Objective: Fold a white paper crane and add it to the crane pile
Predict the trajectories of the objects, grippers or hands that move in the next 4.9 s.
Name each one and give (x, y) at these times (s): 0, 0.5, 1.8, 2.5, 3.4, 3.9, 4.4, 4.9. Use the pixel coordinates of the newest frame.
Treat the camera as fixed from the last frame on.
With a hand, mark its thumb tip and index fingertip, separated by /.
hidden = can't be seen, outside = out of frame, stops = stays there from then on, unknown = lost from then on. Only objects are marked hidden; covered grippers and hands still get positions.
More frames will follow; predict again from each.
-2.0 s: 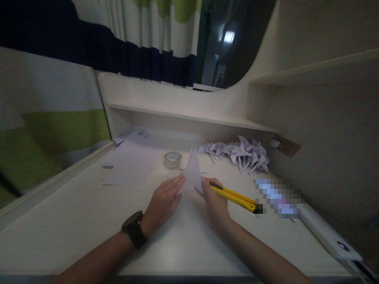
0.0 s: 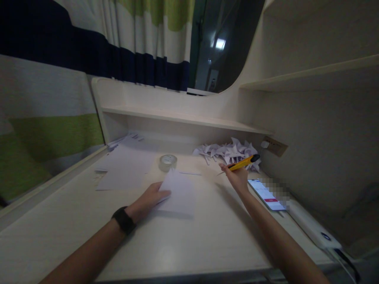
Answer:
yellow utility knife: (239, 165) (229, 168) (218, 183) (221, 194) (216, 182) (222, 188) stops
left hand: (173, 193)/(177, 191) (172, 188)/(175, 176) (236, 215)/(233, 214) (177, 186)/(172, 192) (94, 175)/(97, 170) (177, 176)/(176, 180) (184, 184)/(184, 192) (168, 173)/(164, 172)
right hand: (221, 163)/(225, 170) (216, 166)/(217, 166) (217, 186)/(222, 187) (216, 179)/(218, 182) (209, 188)/(211, 193) (181, 184)/(178, 176) (184, 192)/(182, 186) (194, 184)/(194, 180)

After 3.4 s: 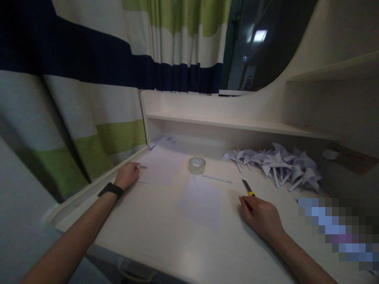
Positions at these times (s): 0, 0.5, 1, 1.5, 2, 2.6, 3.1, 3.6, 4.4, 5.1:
white square paper sheet: (201, 202) (201, 202) (201, 202) (201, 202) (208, 193) (208, 192) (210, 195) (206, 209) (201, 197) (207, 210)
yellow utility knife: (251, 195) (260, 206) stops
left hand: (138, 169)/(141, 166) (206, 181)/(205, 184) (213, 191)/(213, 199) (197, 177)/(193, 174) (201, 171)/(198, 171) (198, 171)/(195, 171) (201, 182)/(201, 170) (203, 186)/(204, 185) (221, 208)/(223, 209) (216, 194)/(214, 194)
right hand: (242, 200)/(244, 206) (210, 190)/(207, 181) (212, 199)/(211, 193) (224, 192)/(224, 188) (233, 183)/(237, 183) (229, 182)/(223, 186) (221, 193)/(221, 188) (220, 198)/(218, 193) (217, 195)/(217, 194) (226, 198)/(217, 191)

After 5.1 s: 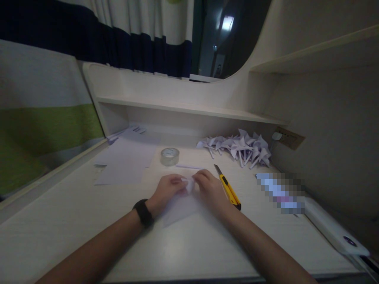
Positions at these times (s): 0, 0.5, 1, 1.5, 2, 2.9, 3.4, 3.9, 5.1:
white square paper sheet: (181, 200) (180, 202) (180, 202) (180, 202) (180, 202) (183, 196) (182, 197) (182, 196) (179, 186)
left hand: (190, 183)/(188, 183) (189, 180)/(187, 186) (189, 179)/(188, 186) (192, 181)/(190, 188) (192, 182)/(191, 189) (189, 186)/(186, 191) (188, 184)/(186, 192) (184, 187)/(184, 194) (183, 190)/(186, 194)
right hand: (199, 185)/(190, 180) (194, 187)/(191, 186) (194, 188)/(193, 188) (193, 191)/(193, 190) (194, 190)/(192, 190) (194, 185)/(188, 181) (195, 185)/(191, 185) (196, 190)/(193, 190) (190, 192)/(188, 188)

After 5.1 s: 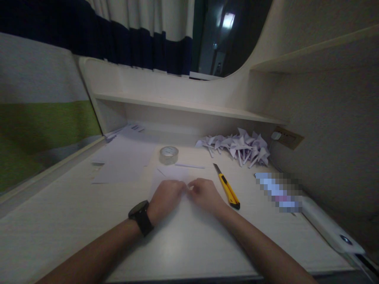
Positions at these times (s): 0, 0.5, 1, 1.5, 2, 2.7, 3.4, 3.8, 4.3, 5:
white square paper sheet: (178, 185) (180, 184) (180, 183) (181, 187) (179, 188) (178, 191) (177, 199) stops
left hand: (182, 189)/(185, 193) (183, 190)/(187, 194) (185, 185)/(185, 193) (187, 185)/(189, 189) (173, 172)/(174, 172) (186, 178)/(193, 172) (178, 176)/(180, 178) (181, 182)/(178, 186) (181, 188)/(178, 176) (180, 194)/(177, 173)
right hand: (189, 191)/(187, 187) (188, 191)/(188, 190) (187, 195)/(184, 180) (189, 189)/(186, 181) (189, 192)/(188, 185) (189, 201)/(186, 198) (197, 196)/(193, 192) (193, 200)/(189, 194) (186, 200)/(183, 196) (185, 199)/(183, 195)

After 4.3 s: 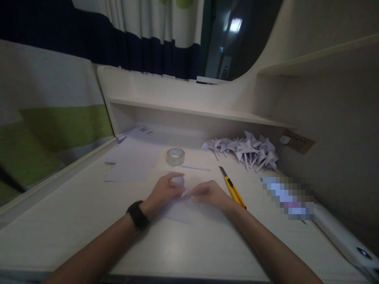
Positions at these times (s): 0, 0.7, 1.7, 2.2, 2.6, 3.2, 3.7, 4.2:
white square paper sheet: (181, 198) (182, 198) (182, 198) (183, 195) (185, 193) stops
right hand: (192, 201)/(189, 197) (192, 200)/(190, 196) (190, 202)/(189, 197) (193, 195)/(191, 185) (191, 194)/(191, 186) (188, 197)/(188, 188) stops

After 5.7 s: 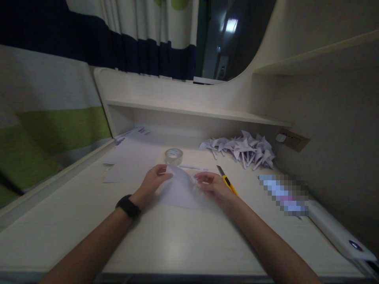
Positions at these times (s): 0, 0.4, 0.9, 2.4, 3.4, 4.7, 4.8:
left hand: (172, 173)/(169, 167) (178, 177)/(178, 178) (179, 176)/(177, 178) (176, 184)/(180, 178) (185, 184)/(184, 178) stops
right hand: (197, 186)/(195, 177) (196, 186)/(194, 178) (198, 180)/(196, 176) (198, 178)/(199, 175) (191, 187)/(191, 182) stops

